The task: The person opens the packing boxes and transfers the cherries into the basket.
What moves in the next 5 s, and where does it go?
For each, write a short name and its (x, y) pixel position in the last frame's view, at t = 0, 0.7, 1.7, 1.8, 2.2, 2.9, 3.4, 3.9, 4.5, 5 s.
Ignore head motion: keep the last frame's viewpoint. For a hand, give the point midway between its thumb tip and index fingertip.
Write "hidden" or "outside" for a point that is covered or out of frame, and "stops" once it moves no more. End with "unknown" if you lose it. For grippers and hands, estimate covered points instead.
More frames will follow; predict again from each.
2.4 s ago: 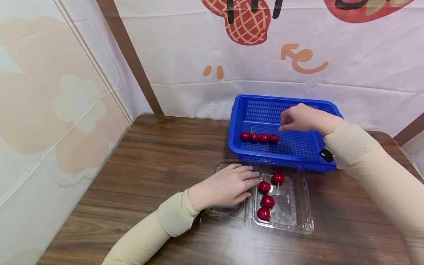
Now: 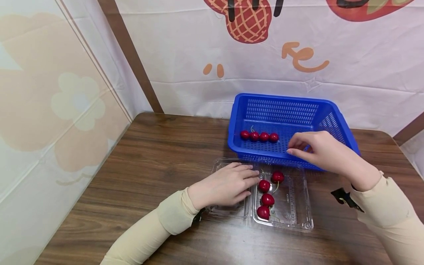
right hand: (279, 151) (274, 166) (262, 189) (262, 189) (259, 194) (257, 200) stops

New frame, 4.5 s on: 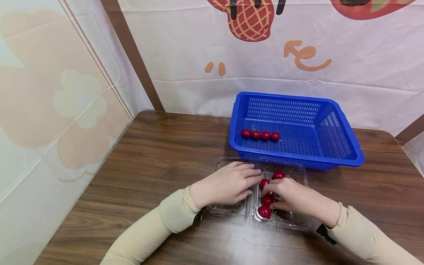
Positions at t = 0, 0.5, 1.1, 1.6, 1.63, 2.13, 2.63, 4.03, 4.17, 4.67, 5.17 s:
red cherry: (268, 200) (270, 201) (275, 195) (280, 187) (281, 187) (285, 180) (289, 174) (296, 144) (295, 143) (292, 133) (290, 126)
right hand: (257, 202) (259, 203) (263, 195) (268, 188) (268, 188) (274, 182) (277, 175) (284, 148) (284, 146) (280, 137) (279, 129)

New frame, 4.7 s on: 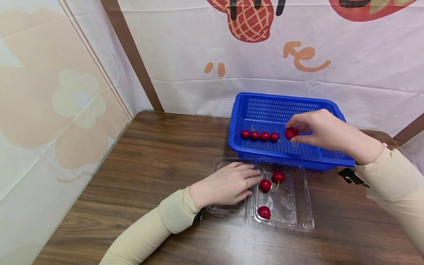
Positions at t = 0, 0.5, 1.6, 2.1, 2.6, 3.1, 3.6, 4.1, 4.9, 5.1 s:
red cherry: (291, 133) (290, 126) (289, 118) (288, 117) (287, 117) (286, 120) (285, 125) (285, 129) (285, 135) (283, 136)
right hand: (280, 138) (279, 129) (278, 121) (278, 119) (277, 120) (276, 122) (275, 126) (276, 130) (276, 137) (275, 137)

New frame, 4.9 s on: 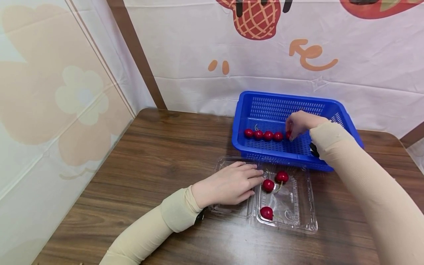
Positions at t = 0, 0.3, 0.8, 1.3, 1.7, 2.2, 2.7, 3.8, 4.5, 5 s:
right hand: (281, 136) (279, 137) (278, 137) (278, 138) (278, 138) (278, 136) (278, 130) (284, 124) (289, 125) (293, 134)

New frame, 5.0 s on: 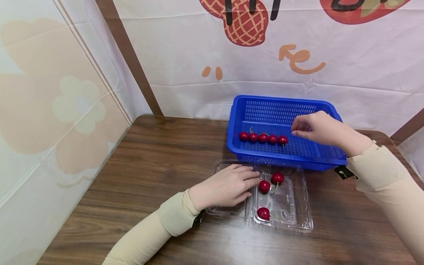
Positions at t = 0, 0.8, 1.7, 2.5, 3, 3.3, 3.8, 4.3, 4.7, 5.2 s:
right hand: (284, 135) (280, 152) (272, 171) (267, 184) (261, 194) (256, 206) (256, 213) stops

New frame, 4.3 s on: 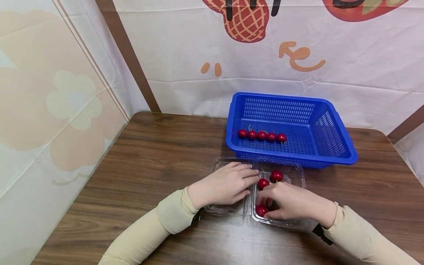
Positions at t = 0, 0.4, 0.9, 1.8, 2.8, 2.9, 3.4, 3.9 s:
red cherry: (262, 211) (262, 210) (262, 210) (264, 207) (271, 197) (272, 197) (278, 190) (283, 184)
right hand: (253, 212) (253, 210) (253, 210) (253, 208) (259, 198) (260, 197) (266, 192) (272, 186)

